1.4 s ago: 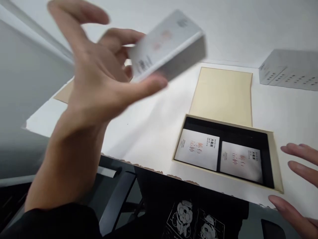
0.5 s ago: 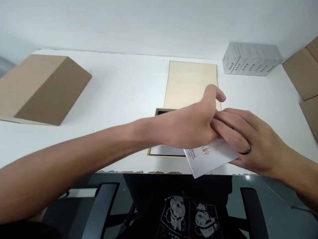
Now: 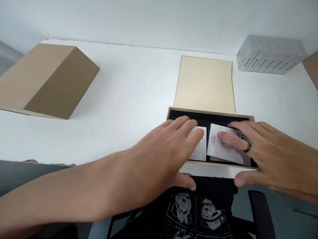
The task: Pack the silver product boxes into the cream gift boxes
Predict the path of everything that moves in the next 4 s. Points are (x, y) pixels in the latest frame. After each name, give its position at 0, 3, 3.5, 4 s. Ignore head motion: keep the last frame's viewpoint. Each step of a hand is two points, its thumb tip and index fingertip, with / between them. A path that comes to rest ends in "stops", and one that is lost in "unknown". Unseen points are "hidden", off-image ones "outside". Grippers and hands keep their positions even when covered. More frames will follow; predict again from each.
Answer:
cream gift box: (211, 133) hidden hidden outside

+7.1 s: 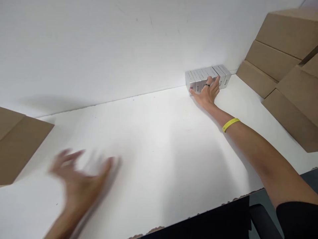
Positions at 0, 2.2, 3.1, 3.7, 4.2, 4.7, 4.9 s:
silver product box: (190, 80) hidden (170, 173) (170, 174) (166, 177) (155, 171) (152, 168)
silver product box: (197, 79) hidden (181, 173) (181, 174) (176, 177) (168, 168) (165, 163)
silver product box: (204, 77) (201, 180) (195, 168) (195, 176) (196, 175) (189, 168) (184, 153)
silver product box: (211, 75) (214, 181) (206, 167) (207, 177) (211, 172) (202, 172) (197, 152)
right hand: (190, 91)/(206, 78) (198, 219)/(207, 152) (197, 197)/(193, 148) (196, 206)/(195, 158) (181, 160)/(182, 165) (170, 147)/(187, 164) (182, 125)/(189, 141)

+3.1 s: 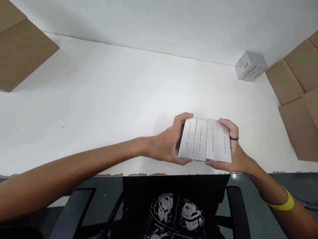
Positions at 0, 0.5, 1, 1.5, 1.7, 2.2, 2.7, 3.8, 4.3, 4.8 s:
silver product box: (187, 138) (187, 138) (186, 138) (177, 130) (174, 127) (174, 124) (169, 123) (170, 129) (175, 130) (169, 126)
silver product box: (200, 139) (200, 140) (199, 140) (191, 132) (187, 128) (187, 125) (182, 125) (182, 131) (187, 132) (173, 121)
silver product box: (213, 140) (213, 145) (215, 145) (203, 139) (197, 128) (200, 124) (195, 126) (205, 138) (199, 135) (175, 118)
silver product box: (225, 141) (226, 148) (232, 145) (216, 146) (210, 130) (212, 129) (208, 129) (219, 138) (210, 138) (176, 115)
left hand: (189, 163)/(199, 119) (188, 161)/(199, 119) (190, 158)/(197, 116) (183, 151)/(188, 110) (178, 150)/(186, 108) (176, 150)/(184, 106) (173, 152)/(182, 109) (174, 157)/(183, 114) (177, 157)/(190, 114) unknown
right hand: (204, 163)/(219, 122) (205, 169)/(222, 130) (211, 126)/(197, 135) (193, 116)/(199, 136) (207, 100)/(202, 120) (200, 160)/(216, 112) (194, 153)/(209, 109) (204, 160)/(213, 121) (193, 159)/(206, 121) unknown

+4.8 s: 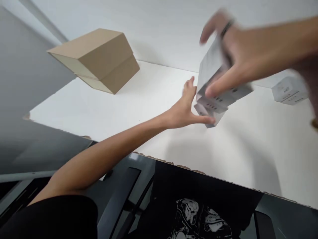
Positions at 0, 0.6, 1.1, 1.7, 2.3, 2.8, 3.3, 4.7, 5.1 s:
silver product box: (212, 133) (209, 127) (209, 127) (209, 127) (209, 127) (209, 127) (209, 127) (210, 141) (196, 124)
silver product box: (215, 129) (203, 117) (205, 111) (204, 105) (218, 122) (213, 119) (211, 126) (211, 136) (197, 119)
silver product box: (219, 126) (199, 111) (203, 103) (202, 98) (214, 112) (213, 109) (212, 117) (213, 128) (198, 111)
silver product box: (221, 124) (198, 104) (197, 96) (197, 88) (194, 88) stops

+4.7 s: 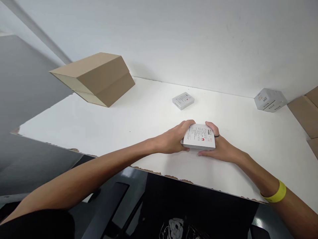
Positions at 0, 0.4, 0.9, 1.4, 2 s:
silver product box: (198, 149) (185, 133) (162, 132) (164, 129) (154, 134)
silver product box: (199, 144) (186, 128) (163, 126) (164, 124) (154, 127)
silver product box: (199, 136) (186, 120) (157, 117) (164, 116) (153, 118)
left hand: (189, 151)/(195, 127) (180, 129)/(178, 108) (141, 115)/(139, 117) (165, 131)/(159, 120) (144, 163)/(131, 159)
right hand: (199, 155)/(204, 122) (178, 139)/(197, 117) (183, 129)/(190, 116) (179, 102)/(192, 100) (186, 112)/(189, 104)

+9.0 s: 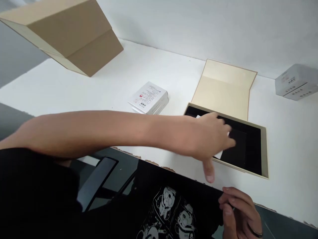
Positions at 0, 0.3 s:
left hand: (209, 175)/(222, 148) (217, 168)/(228, 133)

